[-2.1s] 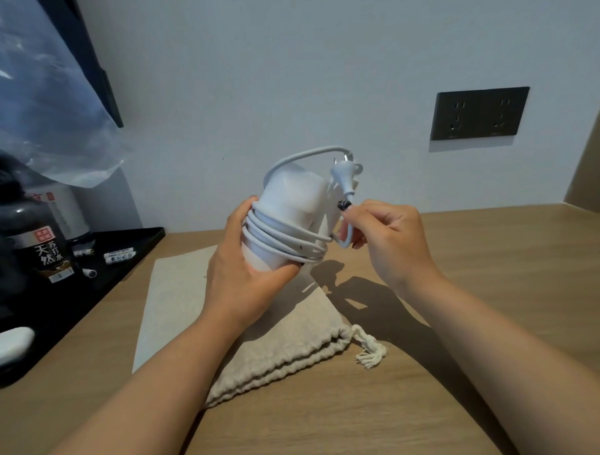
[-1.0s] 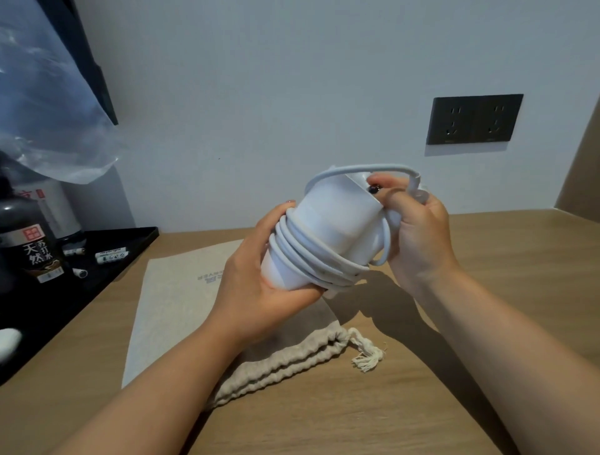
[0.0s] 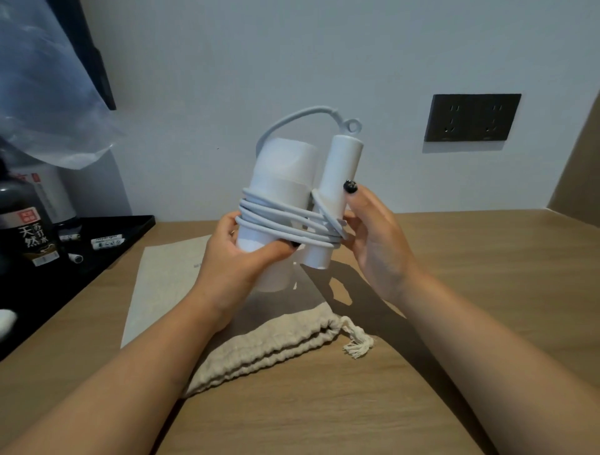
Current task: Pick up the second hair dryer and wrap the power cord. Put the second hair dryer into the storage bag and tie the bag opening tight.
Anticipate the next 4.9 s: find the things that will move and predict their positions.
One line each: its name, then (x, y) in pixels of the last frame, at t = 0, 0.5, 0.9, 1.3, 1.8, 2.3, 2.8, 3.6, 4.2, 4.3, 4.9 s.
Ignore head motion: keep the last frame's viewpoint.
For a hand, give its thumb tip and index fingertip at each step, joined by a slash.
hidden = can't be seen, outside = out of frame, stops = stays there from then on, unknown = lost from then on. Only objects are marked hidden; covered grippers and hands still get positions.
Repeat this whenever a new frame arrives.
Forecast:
white hair dryer with cord: (294, 206) (315, 209) (315, 248) (433, 384) outside outside outside hidden outside outside (427, 423)
beige drawstring storage bag: (239, 317) (239, 317) (239, 317) (239, 317) (239, 317) (239, 317) (209, 316) (290, 378) (382, 390) (414, 375) (343, 333)
left hand: (292, 247)/(265, 213) (327, 262)/(276, 211) (318, 307)/(273, 226) outside/(316, 363) (347, 411)/(359, 410) (312, 345)/(358, 375) (249, 370)/(264, 332) (317, 324)/(300, 354) (407, 356)/(419, 370) (424, 367)/(435, 388) (346, 388)/(339, 295)
right hand: (344, 191)/(324, 184) (323, 232)/(351, 196) (333, 246)/(320, 232) (452, 314)/(368, 268) outside unknown

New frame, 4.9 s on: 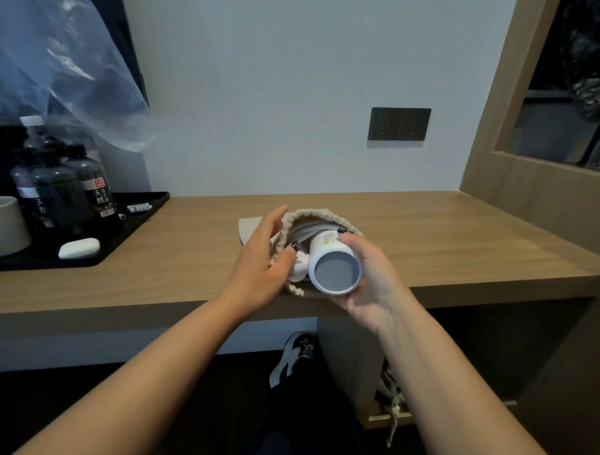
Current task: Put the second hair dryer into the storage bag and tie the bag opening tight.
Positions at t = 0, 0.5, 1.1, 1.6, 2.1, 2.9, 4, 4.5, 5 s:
white hair dryer with cord: (323, 255) (307, 242) (311, 233) (292, 212) (288, 213) (276, 205) (279, 209) hidden hidden
beige drawstring storage bag: (292, 228) (285, 221) (273, 218) (271, 203) (259, 201) (252, 199) (274, 192) (264, 204) (272, 197)
left hand: (292, 248)/(290, 209) (266, 263)/(277, 220) (312, 261)/(316, 209) (294, 227)/(288, 191) (279, 243)/(281, 229) (287, 240)/(285, 237) (261, 210)/(259, 190) (229, 233)/(237, 223) (225, 234)/(236, 219)
right hand: (330, 240)/(326, 244) (305, 222)/(311, 238) (342, 234)/(340, 208) (323, 222)/(312, 211) (294, 230)/(295, 198) (286, 224)/(288, 203) (304, 203)/(292, 185) (280, 223)/(284, 217) (244, 214)/(241, 209)

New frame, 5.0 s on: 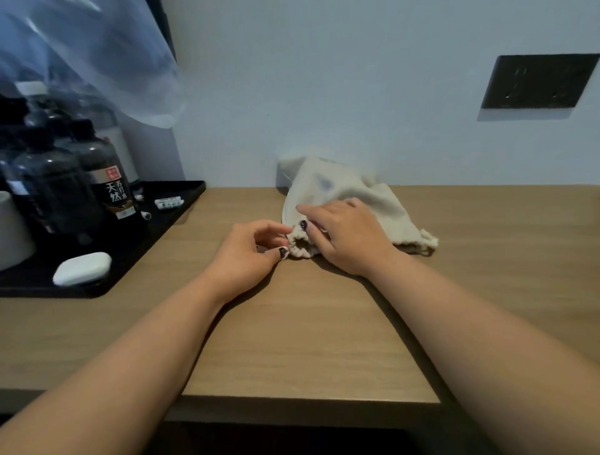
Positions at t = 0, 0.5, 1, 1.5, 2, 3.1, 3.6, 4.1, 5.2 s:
beige drawstring storage bag: (349, 197) (366, 199) (394, 204) (395, 207) (394, 204) (390, 200) (382, 200) (377, 196) (392, 209)
left hand: (279, 251)/(294, 229) (298, 228)/(293, 241) (326, 209)/(318, 235) (335, 202)/(349, 206) (326, 212)/(330, 224) (330, 223)/(345, 229) (345, 225)/(327, 260) (325, 220)/(312, 255) (269, 228)/(255, 211)
right hand: (308, 223)/(301, 212) (341, 226)/(336, 223) (333, 229)/(336, 202) (328, 225)/(328, 235) (336, 231)/(337, 243) (352, 229)/(363, 237) (359, 242)/(359, 236) (368, 230)/(367, 221) (448, 264)/(437, 252)

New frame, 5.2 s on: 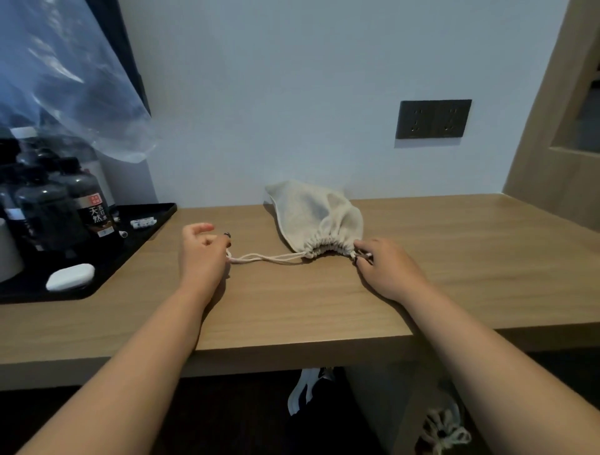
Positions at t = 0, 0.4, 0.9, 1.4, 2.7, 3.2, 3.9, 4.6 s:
left hand: (224, 236)/(212, 224) (338, 265)/(343, 240) (363, 244)/(371, 231) (358, 237)/(355, 239) (353, 242)/(351, 244) (350, 240)/(350, 242) (352, 241)/(351, 243) (307, 262)/(303, 238)
right hand: (359, 256)/(354, 249) (366, 256)/(357, 255) (374, 232)/(378, 252) (371, 228)/(373, 253) (396, 235)/(391, 237) (393, 249)/(408, 270) (371, 234)/(373, 253) (381, 239)/(379, 256)

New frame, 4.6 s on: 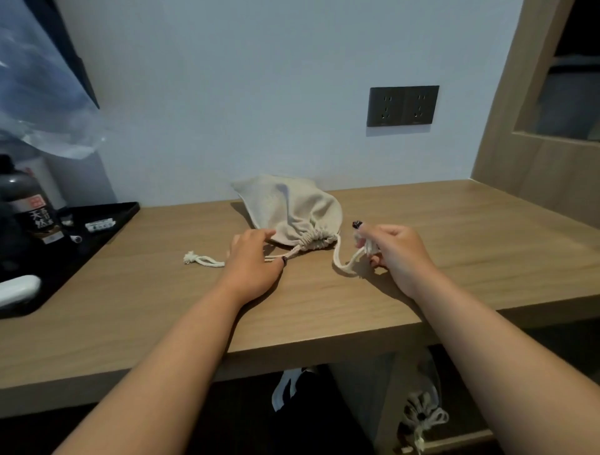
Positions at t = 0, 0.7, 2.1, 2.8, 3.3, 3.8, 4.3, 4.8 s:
beige drawstring storage bag: (292, 212) (288, 221) (295, 267) (288, 284) (280, 280) (280, 277) (287, 275) (288, 277)
left hand: (280, 258)/(276, 233) (261, 279)/(258, 283) (336, 420)/(354, 425) (322, 431)/(329, 422) (298, 433)/(308, 441) (275, 423)/(282, 420) (296, 424)/(303, 420) (241, 364)/(248, 366)
right hand: (354, 230)/(353, 247) (384, 301)/(369, 293) outside outside (315, 371)/(303, 393) (299, 431)/(312, 416) (350, 416)/(347, 399) (412, 378)/(399, 350)

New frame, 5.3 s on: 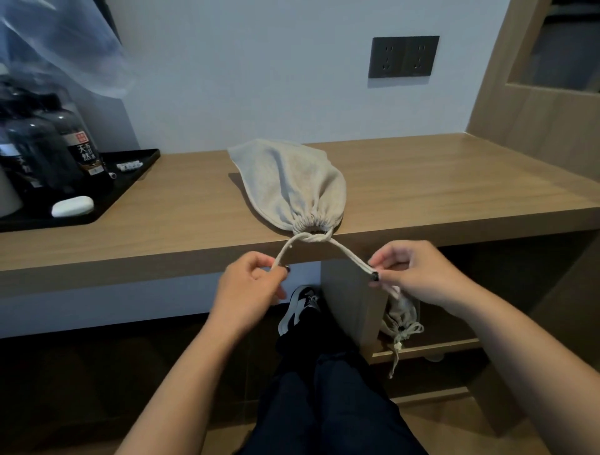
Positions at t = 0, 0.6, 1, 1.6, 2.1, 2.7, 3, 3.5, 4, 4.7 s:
beige drawstring storage bag: (292, 186) (293, 184) (292, 184) (288, 178) (288, 178) (288, 187) (289, 191) (290, 192) (290, 187) (284, 176)
left hand: (283, 265)/(284, 268) (296, 235)/(314, 248) (299, 239)/(315, 255) (291, 227)/(295, 241) (292, 229)/(298, 242) (277, 236)/(282, 252) (266, 241)/(273, 252) (260, 247)/(271, 261) (260, 224)/(271, 244) (317, 201)/(334, 206)
right hand: (377, 275)/(371, 268) (327, 247)/(324, 223) (316, 238)/(313, 238) (302, 233)/(300, 246) (292, 240)/(289, 250) (325, 237)/(329, 255) (365, 237)/(371, 249) (378, 236)/(371, 247) (368, 218)/(367, 233) (319, 139)/(317, 143)

